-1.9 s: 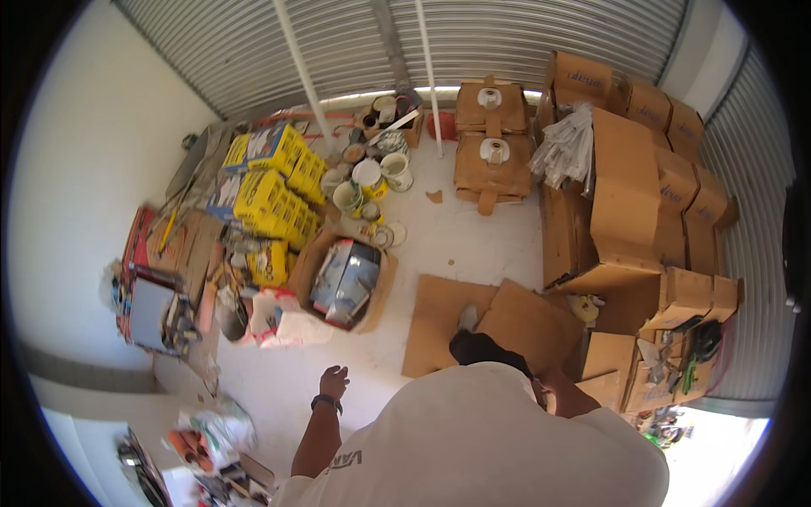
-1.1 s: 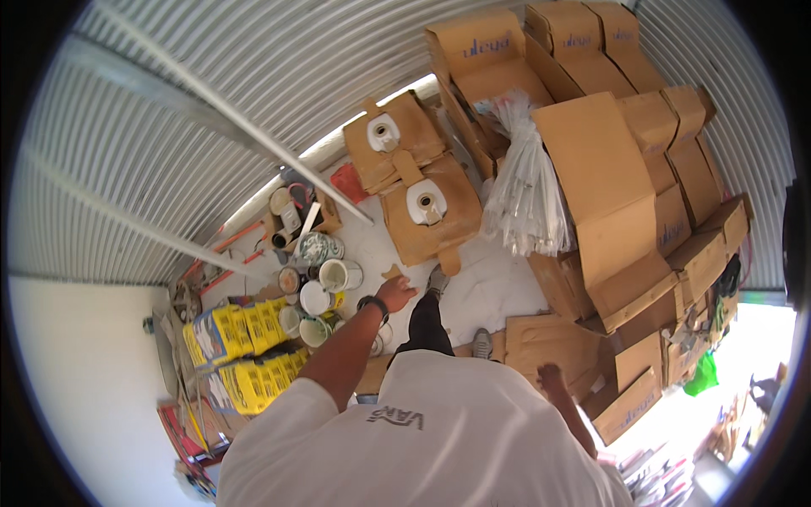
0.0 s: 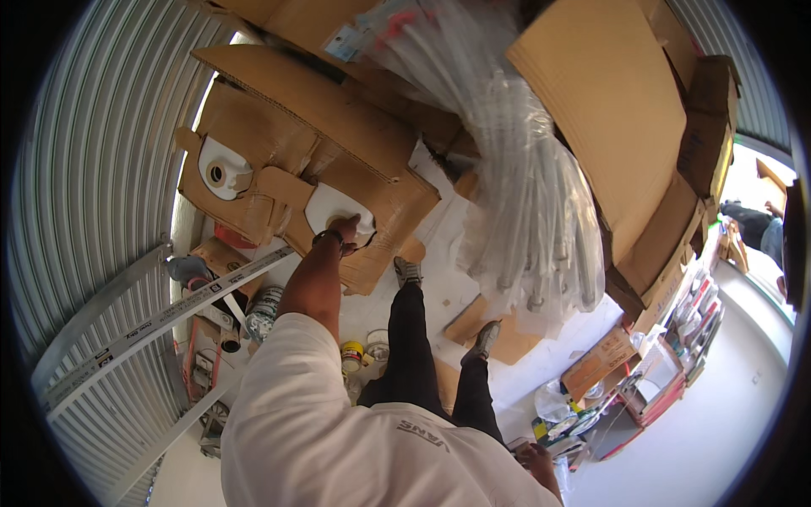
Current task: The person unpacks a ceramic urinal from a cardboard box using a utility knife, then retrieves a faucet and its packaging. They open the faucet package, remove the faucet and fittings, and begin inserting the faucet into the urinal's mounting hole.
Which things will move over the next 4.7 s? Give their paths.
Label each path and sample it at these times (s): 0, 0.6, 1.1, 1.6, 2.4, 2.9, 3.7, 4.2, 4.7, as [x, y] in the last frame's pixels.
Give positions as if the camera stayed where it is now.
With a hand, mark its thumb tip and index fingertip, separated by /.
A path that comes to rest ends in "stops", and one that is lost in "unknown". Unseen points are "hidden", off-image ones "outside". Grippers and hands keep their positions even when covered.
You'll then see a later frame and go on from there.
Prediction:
white ceramic basin: [337, 213] [321, 265] [332, 411] [500, 476] [660, 413] [677, 400] [723, 350] [748, 306] [769, 245]
brown cardboard basin packaging: [364, 210] [357, 254] [383, 377] [516, 434] [640, 413] [663, 402] [712, 357] [740, 313] [763, 252]
left hand: [358, 211]/[351, 224] [331, 260]/[320, 276] [320, 402]/[308, 408] [495, 455]/[463, 465] [656, 413]/[653, 405] [673, 408]/[673, 393] [722, 359]/[720, 346] [747, 314]/[744, 303] [769, 253]/[764, 244]
right hand: [527, 449]/[528, 444] [456, 323]/[467, 304] [454, 394]/[424, 389] [551, 460]/[528, 458] [622, 441]/[620, 427] [639, 430]/[640, 414] [696, 387]/[695, 374] [728, 344]/[725, 332] [760, 283]/[755, 271]

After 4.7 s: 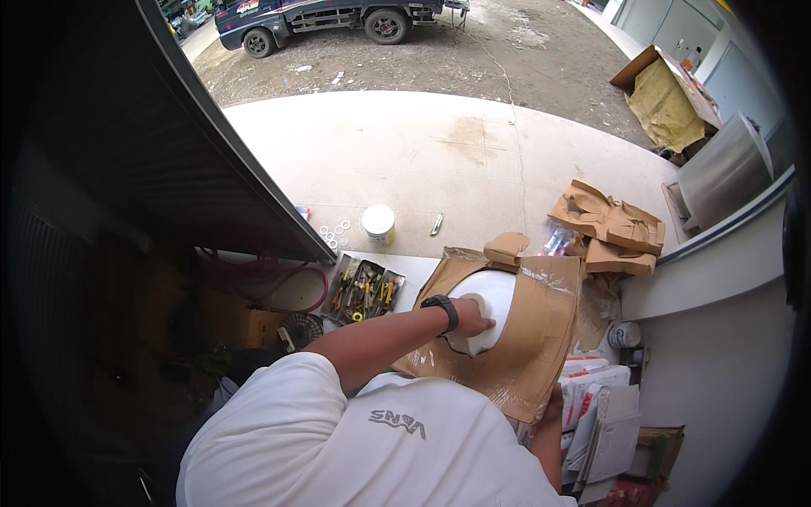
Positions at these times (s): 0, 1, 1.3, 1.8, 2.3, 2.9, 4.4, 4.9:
white ceramic basin: [483, 308] [436, 108] [405, 87] [376, 77] [381, 126] [392, 149] stops
brown cardboard basin packaging: [501, 330] [459, 113] [428, 95] [394, 88] [390, 137] [398, 157] stops
yellow and black utility knife: [436, 224] hidden hidden hidden hidden hidden [453, 207] [446, 120]
left hand: [495, 324]/[465, 324] [448, 100]/[433, 121] [414, 78]/[400, 96] [383, 73]/[369, 87] [386, 125]/[373, 132] [399, 148]/[389, 153] [387, 159]/[383, 156] [395, 158]/[393, 151]
right hand: [559, 387]/[536, 369] [513, 114]/[496, 126] [474, 91]/[460, 104] [427, 80]/[423, 94] [409, 143]/[415, 151] [418, 168]/[423, 175] [450, 217]/[451, 220] [462, 137]/[465, 138]

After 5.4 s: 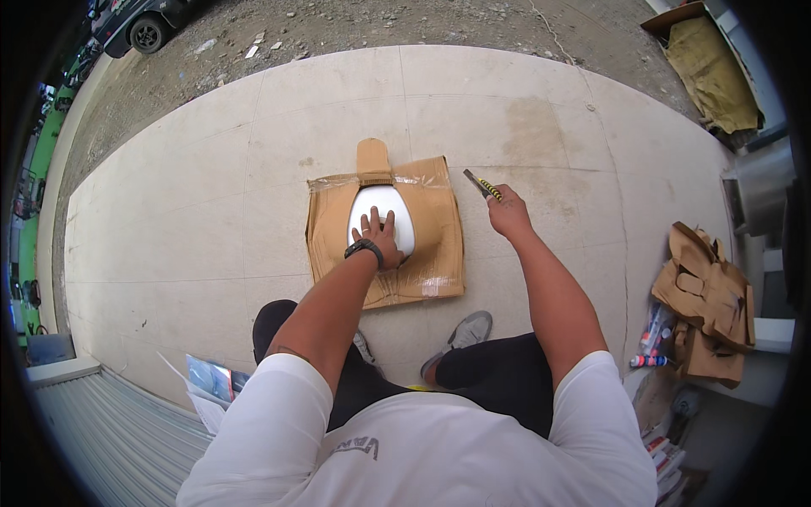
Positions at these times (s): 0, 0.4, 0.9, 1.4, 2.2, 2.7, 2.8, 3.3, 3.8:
yellow and black utility knife: [485, 188] [462, 183] [462, 184] [463, 183] [457, 181] [469, 226] [474, 253] [466, 268] [470, 285]
right hand: [488, 196]/[493, 188] [466, 196]/[472, 184] [467, 197]/[471, 185] [467, 195]/[471, 183] [463, 193]/[466, 189] [474, 237]/[477, 232] [479, 258]/[483, 252] [466, 285]/[472, 276] [471, 308]/[478, 287]

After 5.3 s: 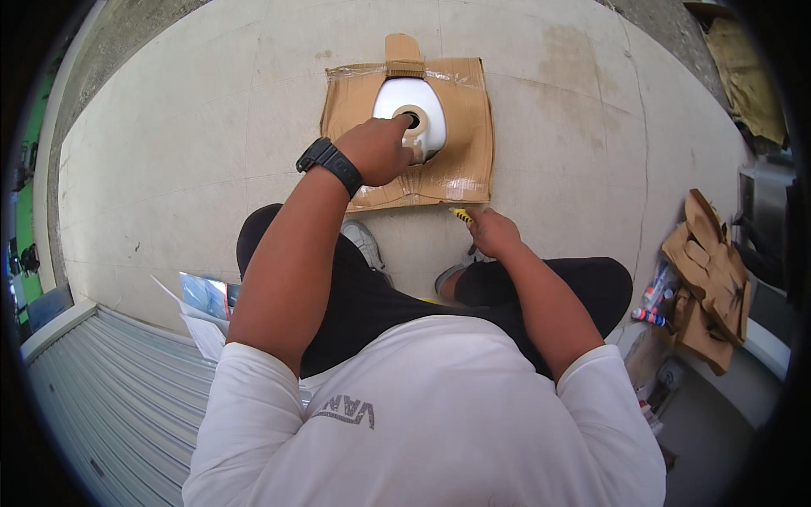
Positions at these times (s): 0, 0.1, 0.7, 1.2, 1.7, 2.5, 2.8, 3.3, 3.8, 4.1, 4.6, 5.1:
yellow and black utility knife: [463, 215] [463, 216] [457, 211] [462, 209] [452, 211] [455, 217] [413, 215] [400, 209] [358, 204] [353, 200] [336, 195] [324, 164]
left hand: [414, 152]/[406, 120] [422, 141]/[415, 104] [430, 151]/[427, 114] [438, 167]/[436, 132] [416, 135]/[410, 97] [384, 121]/[378, 90] [300, 132]/[295, 117] [341, 210]/[338, 211] [336, 170]/[329, 162] [333, 173]/[330, 161] [331, 170]/[328, 156] [321, 165]/[328, 159]
right hand: [469, 226]/[470, 214] [471, 226]/[470, 212] [469, 220]/[467, 209] [475, 221]/[472, 209] [471, 219]/[468, 209] [464, 219]/[464, 209] [425, 222]/[423, 208] [403, 217]/[401, 215] [373, 208]/[365, 197] [370, 199]/[358, 194] [351, 187]/[350, 189] [335, 154]/[338, 156]

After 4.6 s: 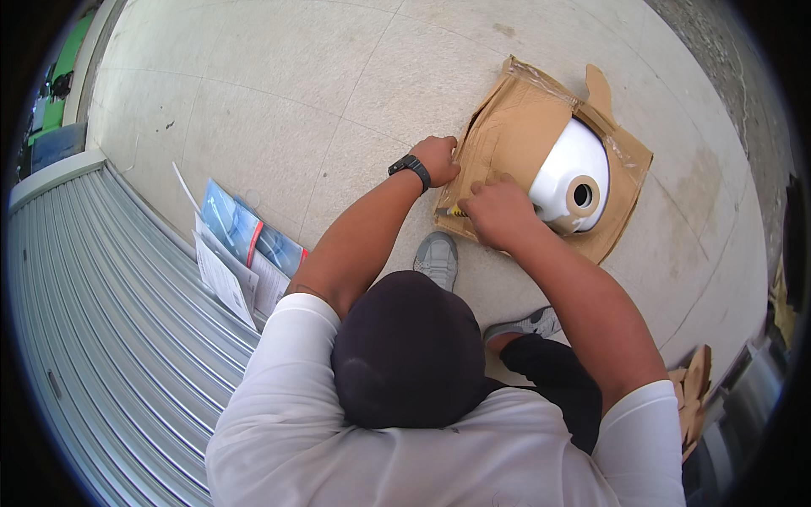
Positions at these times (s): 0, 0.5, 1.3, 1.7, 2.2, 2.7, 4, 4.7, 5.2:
brown cardboard basin packaging: [542, 169] [543, 169] [547, 175] [547, 174] [544, 168] [543, 175] [542, 185] stops
yellow and black utility knife: [455, 212] [461, 170] [489, 266] [482, 261] [559, 283] [538, 88] [532, 86] [528, 99] [519, 68]
left hand: [451, 166]/[452, 144] [442, 153]/[450, 148] [451, 181]/[451, 167] [461, 188]/[450, 174] [478, 172]/[468, 155] [504, 179]/[483, 138] [531, 197]/[508, 149] [528, 201]/[512, 169] [529, 204]/[507, 158]
right hand: [478, 216]/[473, 213] [481, 169]/[481, 170] [495, 286]/[496, 256] [489, 283]/[492, 254] [564, 302]/[561, 276] [557, 99]/[549, 85] [540, 110]/[543, 91] [544, 123]/[542, 105] [538, 93]/[542, 98]

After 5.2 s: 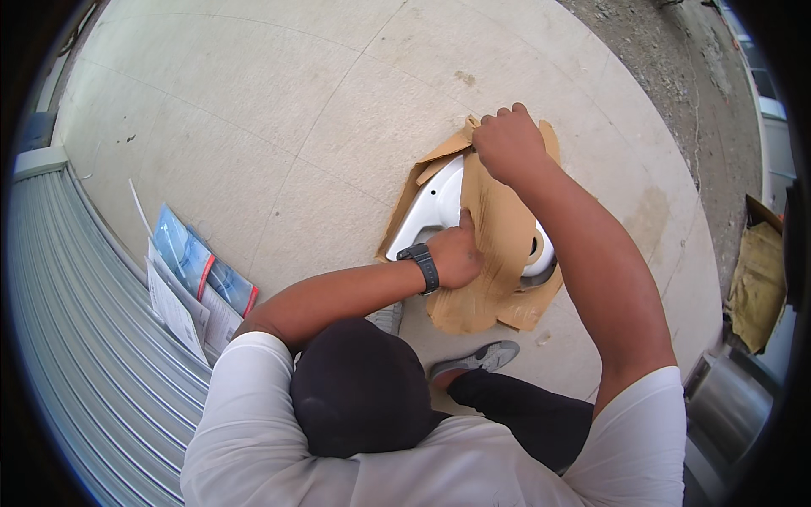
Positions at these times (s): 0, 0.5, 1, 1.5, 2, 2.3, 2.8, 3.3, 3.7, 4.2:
brown cardboard basin packaging: [494, 231] [495, 227] [501, 228] [489, 225] [556, 159] [559, 154] [559, 154] [564, 148] [547, 140] [552, 143]
yellow and black utility knife: [476, 123] [546, 55] [475, 121] [612, 143] [638, 327] [606, 327] [624, 339] [624, 337] [619, 315] [621, 327]
left hand: [475, 254]/[456, 209] [473, 256]/[455, 211] [484, 256]/[466, 209] [462, 268]/[466, 246] [552, 29]/[564, 54] [572, 172]/[537, 123] [621, 214]/[668, 151] [589, 82]/[590, 53] [536, 163]/[547, 132] [633, 324]/[615, 321]
right hand: [491, 148]/[495, 153] [566, 69]/[552, 60] [497, 132]/[498, 134] [612, 175]/[616, 152] [627, 331]/[625, 325] [597, 334]/[592, 331] [614, 348]/[616, 335] [617, 348]/[615, 337] [618, 325]/[610, 318] [632, 335]/[613, 332]

